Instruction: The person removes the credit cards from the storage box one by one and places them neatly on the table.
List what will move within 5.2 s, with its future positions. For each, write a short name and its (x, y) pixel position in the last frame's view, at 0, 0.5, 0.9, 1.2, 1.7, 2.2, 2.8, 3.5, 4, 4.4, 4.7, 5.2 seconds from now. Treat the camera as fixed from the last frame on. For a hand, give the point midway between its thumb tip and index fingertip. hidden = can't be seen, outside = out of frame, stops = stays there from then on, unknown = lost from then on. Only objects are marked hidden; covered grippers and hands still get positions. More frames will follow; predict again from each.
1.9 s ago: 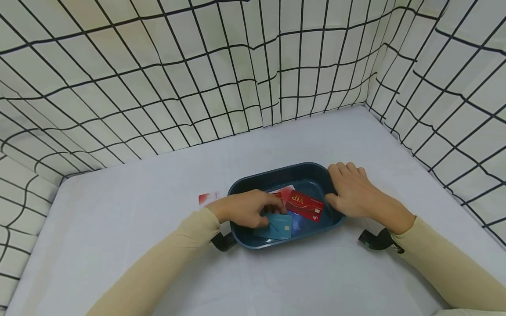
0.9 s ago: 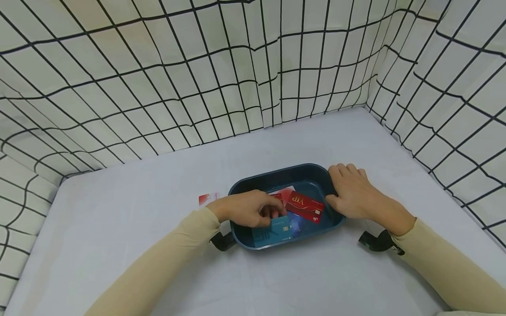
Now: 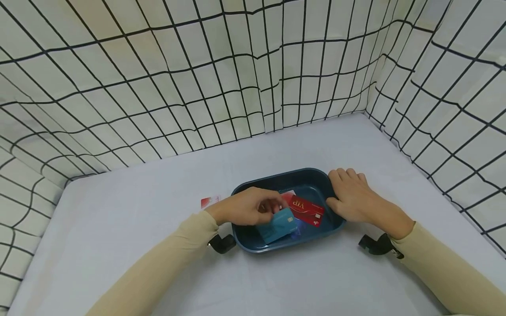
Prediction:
teal VIP card: (277, 226) (278, 218) (279, 212) (278, 211) (274, 213) (265, 206) (253, 208) (237, 212) (225, 211) (217, 206) (211, 205) (200, 200)
left hand: (269, 212) (267, 203) (263, 197) (262, 197) (256, 199) (246, 194) (232, 196) (216, 201) (204, 202) (195, 200) (190, 198) (180, 195)

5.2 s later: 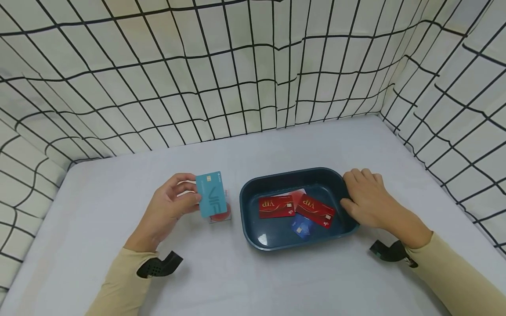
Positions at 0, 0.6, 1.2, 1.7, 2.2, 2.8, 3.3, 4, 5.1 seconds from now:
teal VIP card: (211, 194) (204, 193) (202, 198) (200, 201) (199, 203) (199, 207) (199, 208) (200, 209) (212, 215)
left hand: (191, 188) (182, 188) (181, 192) (179, 194) (178, 195) (179, 197) (179, 197) (180, 197) (178, 193)

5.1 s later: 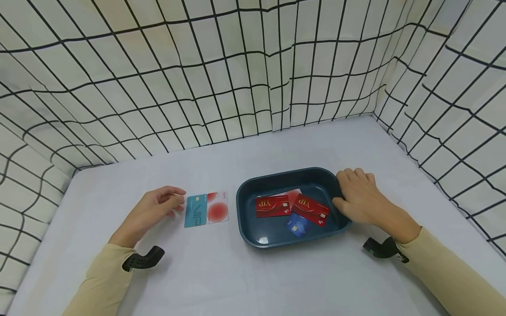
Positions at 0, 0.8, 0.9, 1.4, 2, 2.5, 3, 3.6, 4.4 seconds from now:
left hand: (177, 195) (187, 188) (189, 188) (204, 186) (225, 186) (240, 181) (259, 181) (275, 191) (275, 203)

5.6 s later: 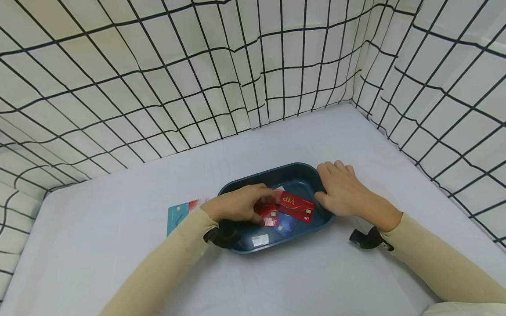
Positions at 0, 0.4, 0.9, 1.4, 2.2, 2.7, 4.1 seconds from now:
red VIP card: (265, 216) (263, 220) (264, 218) (265, 220) (266, 230) (265, 234) (268, 228)

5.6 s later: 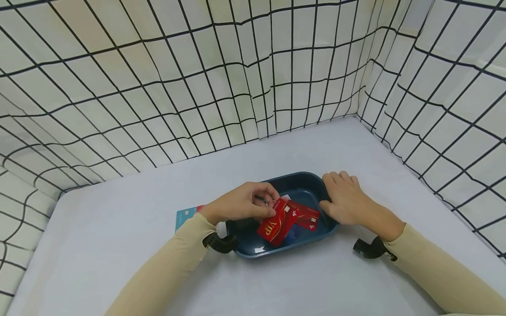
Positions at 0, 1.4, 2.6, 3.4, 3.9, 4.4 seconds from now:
red VIP card: (277, 222) (247, 224) (206, 227) (186, 224) (178, 221) (172, 220)
left hand: (267, 207) (235, 209) (193, 215) (171, 213) (163, 211) (155, 210)

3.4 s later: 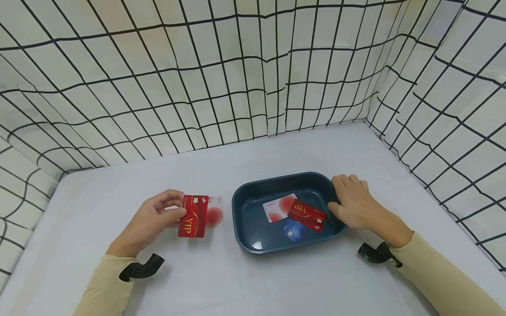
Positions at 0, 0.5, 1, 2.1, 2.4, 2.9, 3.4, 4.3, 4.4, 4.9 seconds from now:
red VIP card: (193, 216) (185, 212) (179, 211) (168, 215) stops
left hand: (179, 204) (171, 201) (162, 200) (153, 203) (152, 204) (151, 204) (153, 205) (147, 203) stops

